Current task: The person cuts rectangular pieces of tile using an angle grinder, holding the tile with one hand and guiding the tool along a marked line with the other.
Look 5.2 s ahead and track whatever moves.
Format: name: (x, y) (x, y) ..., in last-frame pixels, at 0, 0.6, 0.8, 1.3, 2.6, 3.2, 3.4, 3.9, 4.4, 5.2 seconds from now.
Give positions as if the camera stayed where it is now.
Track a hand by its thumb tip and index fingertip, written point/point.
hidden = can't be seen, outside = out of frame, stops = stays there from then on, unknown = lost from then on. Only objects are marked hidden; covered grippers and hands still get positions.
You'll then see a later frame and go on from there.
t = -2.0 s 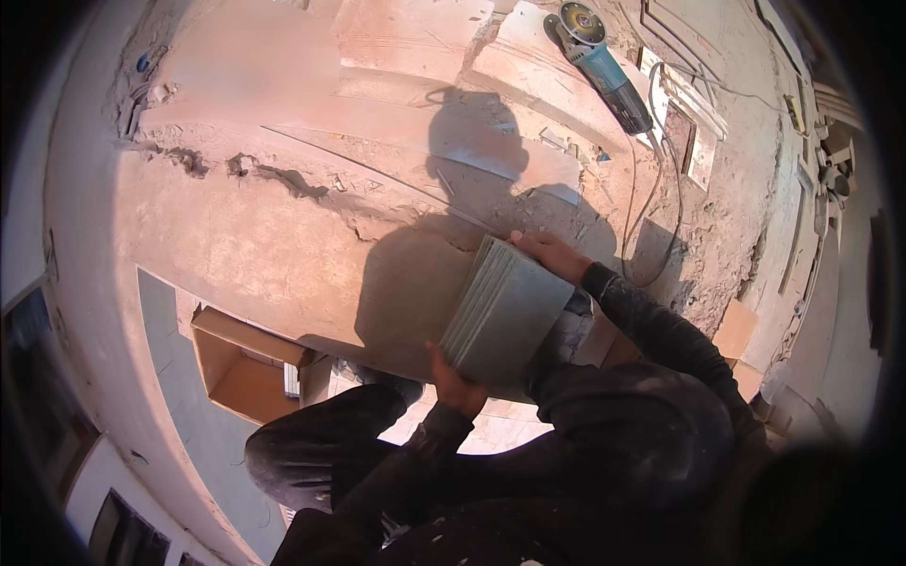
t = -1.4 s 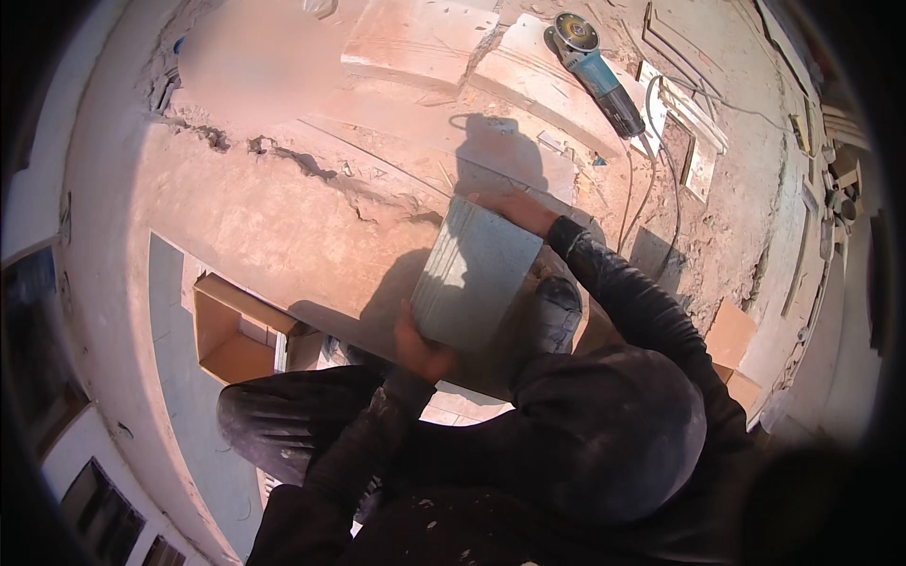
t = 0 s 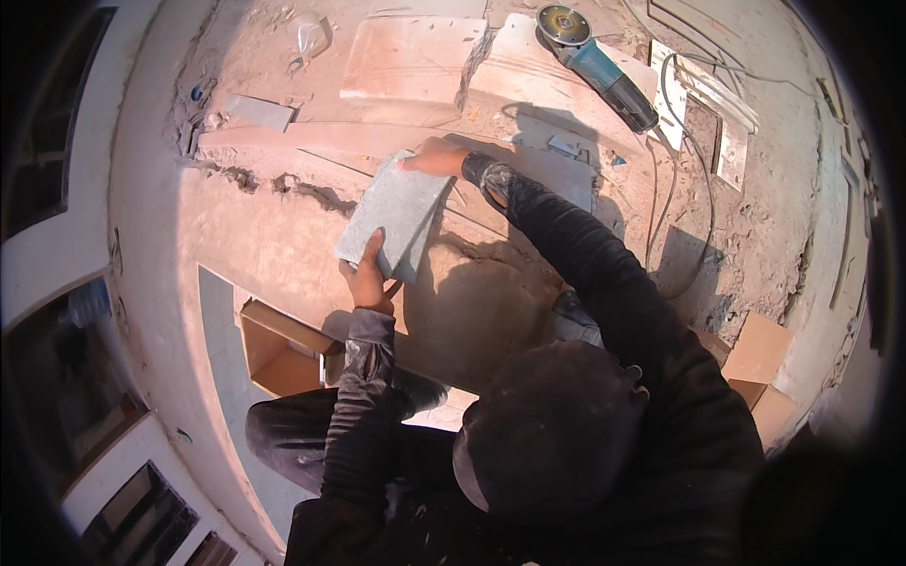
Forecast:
teal angle grinder: (595, 67) (595, 67) (595, 67) (597, 60) (589, 69) (619, 78) (662, 114) (654, 98) (639, 92) (665, 91)
grey-green rectangular tile: hidden hidden hidden hidden (426, 116) (487, 77) (527, 53) (548, 80) (539, 88) (566, 55)
left hand: (378, 232)/(356, 242) (371, 228)/(349, 229) (379, 242)/(351, 240) (405, 232)/(367, 210) (409, 142)/(385, 135) (407, 87)/(486, 92) (461, 52)/(540, 66) (505, 75)/(533, 89) (515, 116)/(510, 116) (506, 98)/(508, 91)
right hand: (395, 167)/(421, 161) (408, 166)/(430, 166) (410, 175)/(431, 171) (588, 75)/(623, 54) (600, 105)/(621, 70) (626, 117)/(644, 92) (656, 151)/(671, 138) (649, 136)/(681, 119) (632, 135)/(664, 111) (617, 86)/(615, 82)

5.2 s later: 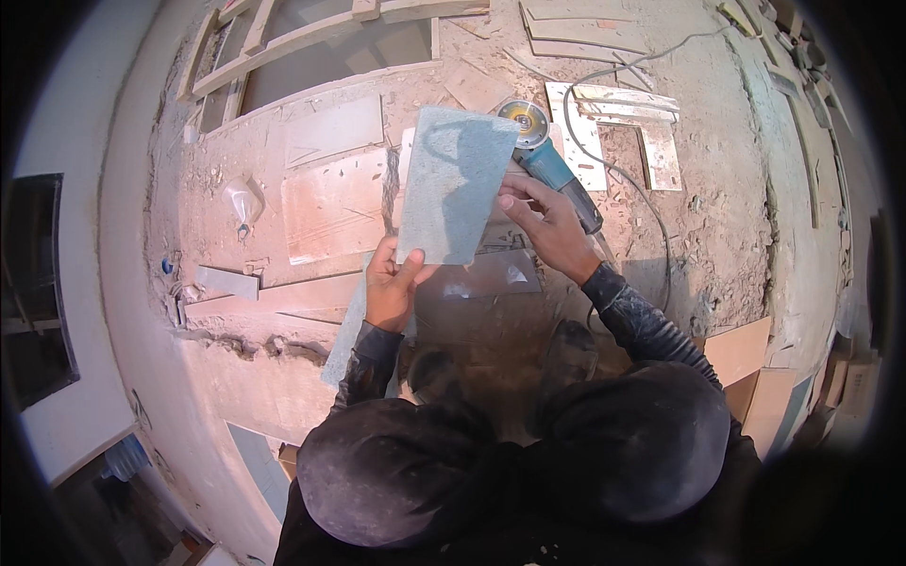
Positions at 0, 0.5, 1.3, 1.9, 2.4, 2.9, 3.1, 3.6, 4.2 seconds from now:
grey-green rectangular tile: (454, 184) (480, 172) (639, 143) (637, 150) (640, 153) (623, 155) (616, 161) (584, 191) (576, 203)
left hand: (419, 250)/(419, 237) (432, 242)/(431, 227) (540, 246)/(568, 228) (547, 238)/(563, 208) (547, 252)/(561, 229) (558, 243)/(564, 214) (562, 197)/(560, 152) (524, 123)/(514, 106) (484, 129)/(498, 111)
right hand: (508, 201)/(508, 186) (511, 188)/(494, 181) (653, 122)/(543, 83) (647, 118)/(551, 80) (651, 128)/(546, 100) (621, 127)/(516, 123) (613, 135)/(511, 136) (589, 179)/(475, 186) (583, 160)/(533, 173)

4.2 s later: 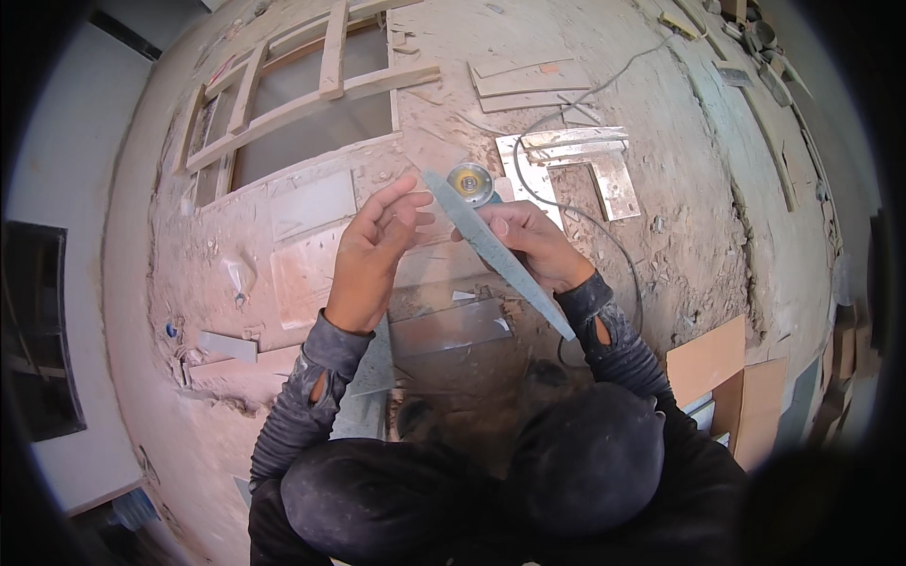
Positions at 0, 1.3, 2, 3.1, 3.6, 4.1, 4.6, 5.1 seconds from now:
grey-green rectangular tile: (495, 252) (456, 231) (456, 222) (478, 218) (481, 219) (476, 216) (474, 215) (452, 217)
left hand: (399, 207)/(420, 185) (389, 237)/(398, 220) (407, 239)/(411, 218) (424, 285)/(460, 272) (427, 278)/(462, 266) (429, 287)/(465, 278) (420, 291)/(462, 280) (411, 279)/(449, 267)
right hand: (492, 214)/(458, 232) (531, 168)/(494, 185) (542, 163)/(501, 179) (515, 195)/(527, 160) (511, 193)/(536, 154) (523, 194)/(537, 157) (514, 196)/(532, 161) (498, 206)/(474, 167)

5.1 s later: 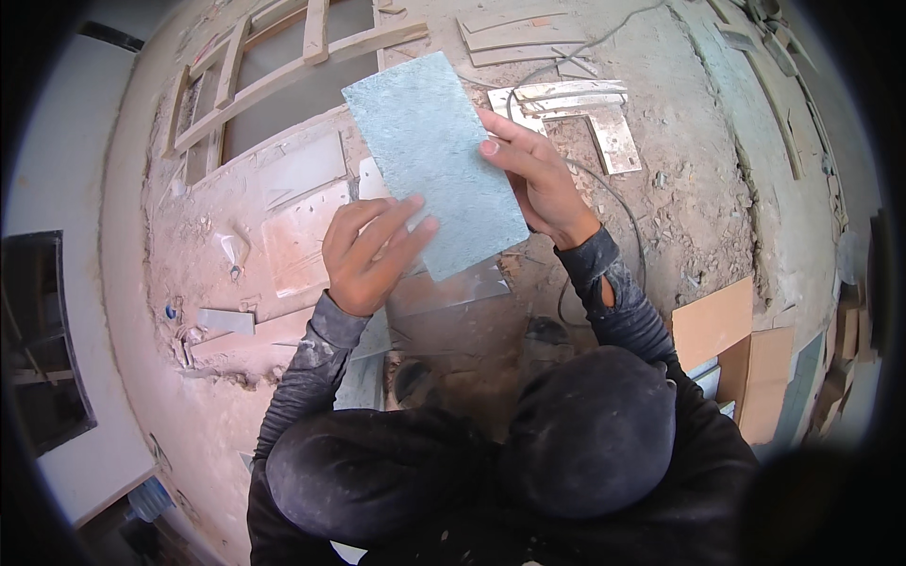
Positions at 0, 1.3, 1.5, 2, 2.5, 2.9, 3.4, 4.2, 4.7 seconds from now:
teal angle grinder: (542, 214) (542, 214) (491, 169) (494, 163) (471, 173) (461, 190) (463, 186) (423, 249) (420, 260)
grey-green rectangular tile: (433, 164) (394, 209) (370, 239) (417, 200) (421, 212) (412, 212) (412, 212) (423, 200) (421, 200)
left hand: (395, 233)/(432, 217) (386, 269)/(389, 254) (373, 284)/(375, 275) (418, 232)/(420, 229) (422, 251)/(420, 248) (481, 282)/(480, 280) (480, 272)/(488, 282) (434, 262)/(442, 254) (432, 265)/(439, 261)
right hand: (482, 149)/(456, 113) (436, 204)/(439, 164) (496, 217)/(517, 162) (509, 199)/(526, 175) (478, 210)/(476, 199) (455, 220)/(458, 211) (454, 229)/(470, 207) (436, 297)/(452, 261) (433, 305)/(445, 267)

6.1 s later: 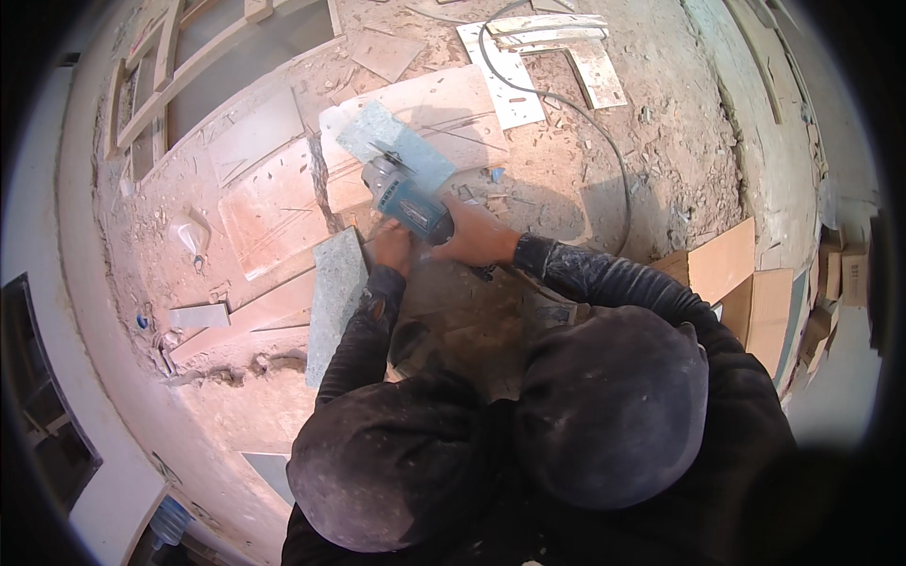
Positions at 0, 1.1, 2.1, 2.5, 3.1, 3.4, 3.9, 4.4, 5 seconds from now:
teal angle grinder: (411, 204) (427, 202) (436, 203) (372, 187) (439, 211) (461, 185) (473, 185) (490, 171) (504, 152)
grey-green rectangular tile: (395, 146) (391, 146) (374, 147) (373, 141) (373, 148) (343, 164) (253, 223) (249, 230) (249, 230)
grey-green rectangular tile: (338, 272) (338, 272) (338, 272) (338, 272) (338, 272) (338, 272) (338, 272) (346, 279) (313, 283)
left hand: (411, 219)/(416, 214) (409, 215)/(416, 213) (386, 212)/(392, 211) (372, 212)/(375, 210) (376, 202)/(378, 202) (345, 211)/(348, 208) (270, 259)/(273, 255) (366, 261)/(316, 260) (303, 297)/(336, 254)
right hand: (436, 252)/(441, 206) (453, 252)/(461, 204) (472, 245)/(466, 200) (403, 230)/(406, 189) (475, 256)/(469, 209) (490, 243)/(483, 186) (497, 240)/(486, 194) (511, 230)/(503, 193) (520, 210)/(514, 181)

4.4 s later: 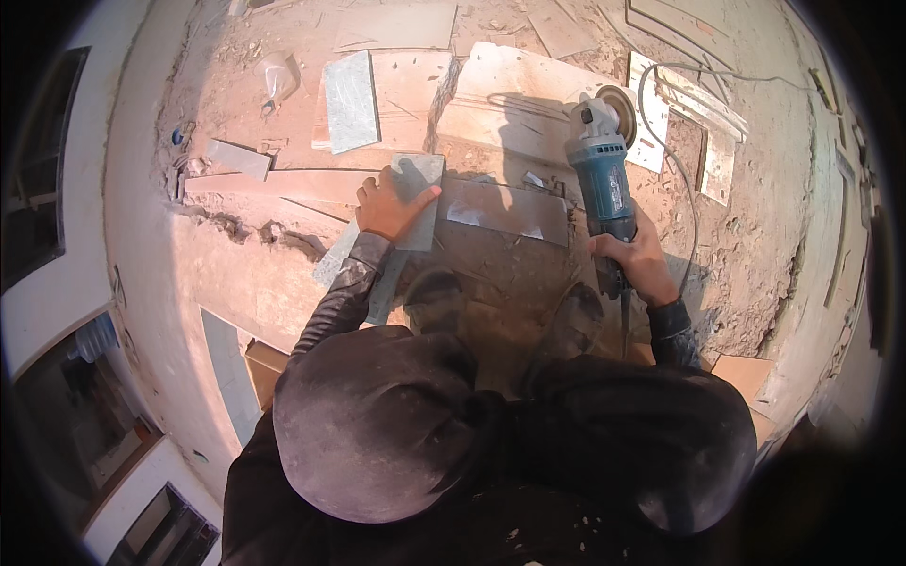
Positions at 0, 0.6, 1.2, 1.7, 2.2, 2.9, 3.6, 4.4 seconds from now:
teal angle grinder: (604, 184) (627, 176) stops
grey-green rectangular tile: (415, 198) (415, 179) (429, 126) (426, 117) (428, 128) (451, 112) (479, 115) (507, 123)
left hand: (434, 195)/(385, 167) (376, 188)/(422, 170) (352, 124)/(442, 103) (359, 112)/(441, 88) (411, 123)/(439, 107) (427, 121)/(425, 104) (448, 113)/(451, 105) (484, 128)/(470, 120)
right hand: (595, 244)/(602, 209) (614, 232)/(617, 205) stops

